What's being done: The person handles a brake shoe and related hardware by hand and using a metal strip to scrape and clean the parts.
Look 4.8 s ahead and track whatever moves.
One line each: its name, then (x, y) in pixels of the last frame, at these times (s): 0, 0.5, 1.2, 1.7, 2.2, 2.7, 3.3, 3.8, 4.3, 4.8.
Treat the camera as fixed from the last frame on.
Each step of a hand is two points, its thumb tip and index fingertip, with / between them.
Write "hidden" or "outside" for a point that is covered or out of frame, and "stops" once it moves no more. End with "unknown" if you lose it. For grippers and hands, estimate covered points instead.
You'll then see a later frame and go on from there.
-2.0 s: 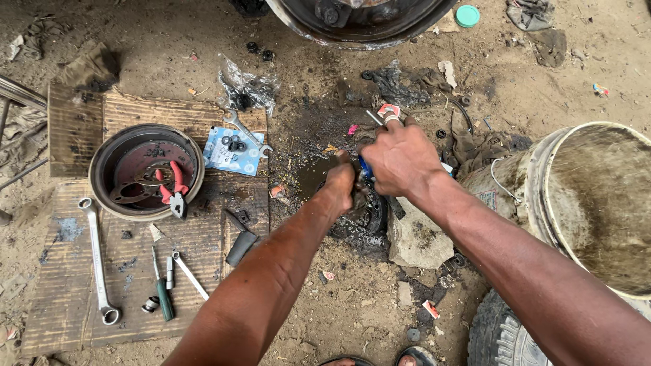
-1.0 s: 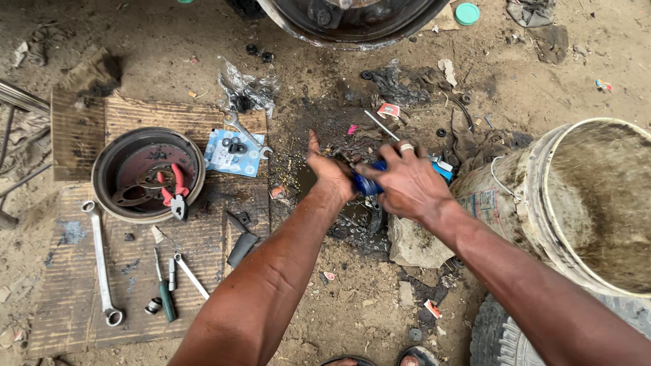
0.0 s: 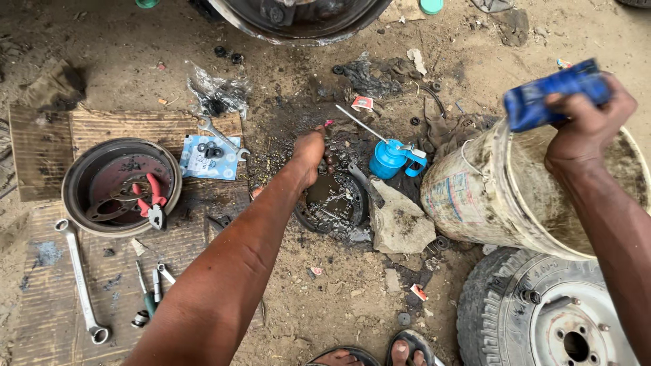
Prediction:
dark blue plastic cup: (554, 97) hidden hidden (535, 141) (413, 120) (379, 122) (357, 131) (382, 129) (354, 144) (316, 166)
bunch of brake springs and hardware: (328, 158) (335, 163) (354, 153) (359, 138) (362, 127) (344, 119) (334, 131) (337, 132) (300, 154) (244, 195)
left hand: (319, 126)/(329, 139) (325, 144)/(336, 149) (353, 139)/(357, 154) (374, 135)/(371, 144) (370, 132)/(364, 113) (347, 132)/(331, 111) (348, 133)/(352, 144) (340, 132)/(338, 134) (307, 147)/(303, 156) (252, 210)/(245, 194)
right hand: (558, 103)/(568, 93) (504, 187)/(506, 185) (471, 193)/(468, 198) (527, 147)/(555, 123) (408, 134)/(416, 96) (383, 141)/(386, 103) (370, 147)/(379, 121) (380, 146)/(384, 111) (349, 162)/(354, 132) (315, 180)/(317, 144)

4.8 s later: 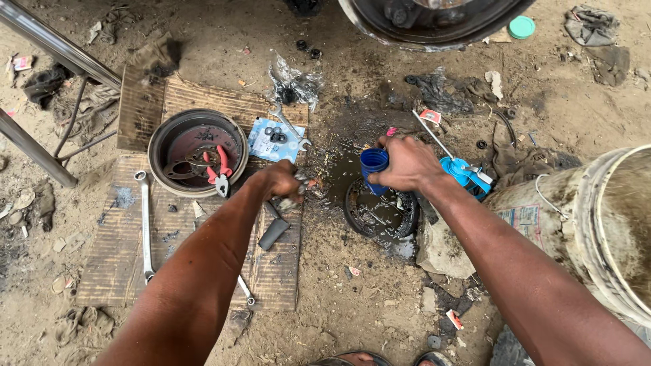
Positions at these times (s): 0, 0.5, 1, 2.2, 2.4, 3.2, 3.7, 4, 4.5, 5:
dark blue plastic cup: (374, 169) (366, 174) (390, 168) (460, 209) (461, 209) (467, 211) stops
bunch of brake springs and hardware: (301, 184) (272, 198) (276, 187) stops
small brake pins and clips: hidden hidden hidden hidden hidden (377, 180) (353, 168) (352, 169) (350, 171) (348, 173)
left hand: (302, 199)/(297, 183) (267, 180)/(256, 180) (302, 175)/(306, 161) (382, 188)/(382, 186) (390, 187)/(384, 187) (363, 165)/(367, 163) (350, 160)/(354, 167) (348, 174)/(344, 183) (342, 194)/(323, 182) (354, 164)/(359, 174)
right hand: (373, 182)/(379, 148) (368, 187)/(372, 156) (388, 182)/(400, 149) (467, 222)/(466, 184) (458, 227)/(457, 187) (395, 184)/(392, 181) (407, 172)/(393, 179) (381, 202)/(386, 189) (355, 235)/(353, 236) (373, 186)/(376, 184)

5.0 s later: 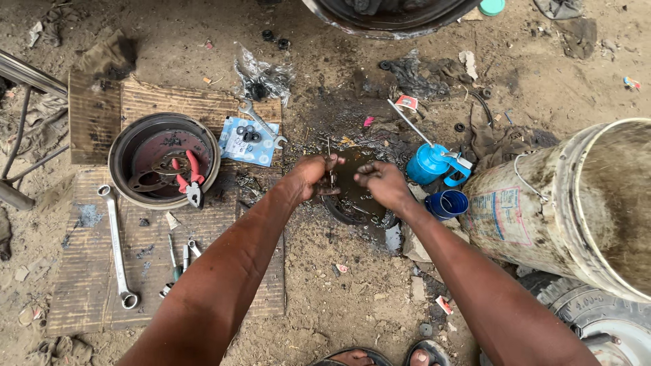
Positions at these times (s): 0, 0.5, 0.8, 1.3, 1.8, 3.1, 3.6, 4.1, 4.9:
dark blue plastic cup: (448, 204) (448, 204) (448, 204) (448, 204) (451, 200) hidden (425, 161) (430, 181) (438, 190)
small brake pins and clips: (330, 168) (343, 167) (345, 169) (344, 162) (390, 153) hidden (361, 134) hidden hidden
left hand: (335, 158)/(342, 168) (348, 160)/(341, 166) (349, 157)/(338, 158) (348, 165)/(351, 152) (387, 151)/(395, 168) (388, 143)/(393, 149) (359, 146)/(360, 135) (270, 162)/(260, 157) (312, 155)/(308, 150)
right hand: (356, 179)/(359, 177) (359, 179)/(356, 181) (373, 175)/(362, 170) (421, 184)/(427, 164) (454, 199)/(461, 199) (415, 162)/(417, 155) (417, 172)/(429, 159) (415, 187)/(431, 172) (427, 194)/(439, 178)

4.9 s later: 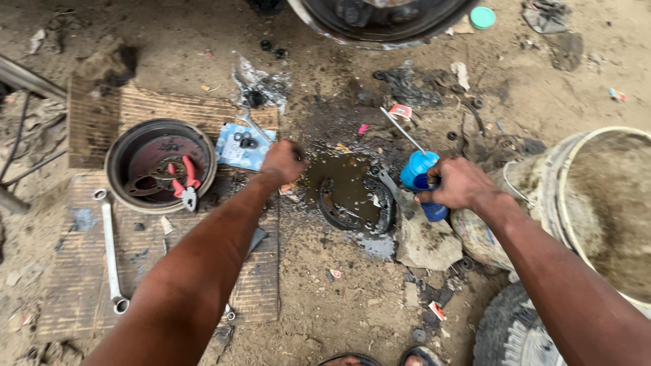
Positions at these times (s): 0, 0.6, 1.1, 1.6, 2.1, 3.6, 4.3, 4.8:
dark blue plastic cup: (430, 197) (435, 203) (433, 204) (442, 203) stops
flat metal strip: (396, 194) (396, 194) (396, 194) hidden hidden (382, 146) (387, 143) (388, 144)
left hand: (307, 163)/(303, 158) (352, 204)/(353, 199) (339, 201)/(345, 199) (350, 184)/(350, 188) (341, 183)/(348, 184) (346, 174)/(353, 175) (349, 172)/(342, 161) (346, 172)/(348, 164)
right hand: (419, 202)/(431, 186) (441, 224)/(447, 209) (439, 221)/(445, 193) (396, 190)/(392, 188) (397, 192)/(403, 184) (367, 160)/(365, 157) (365, 166)/(371, 163) (363, 168)/(363, 163)

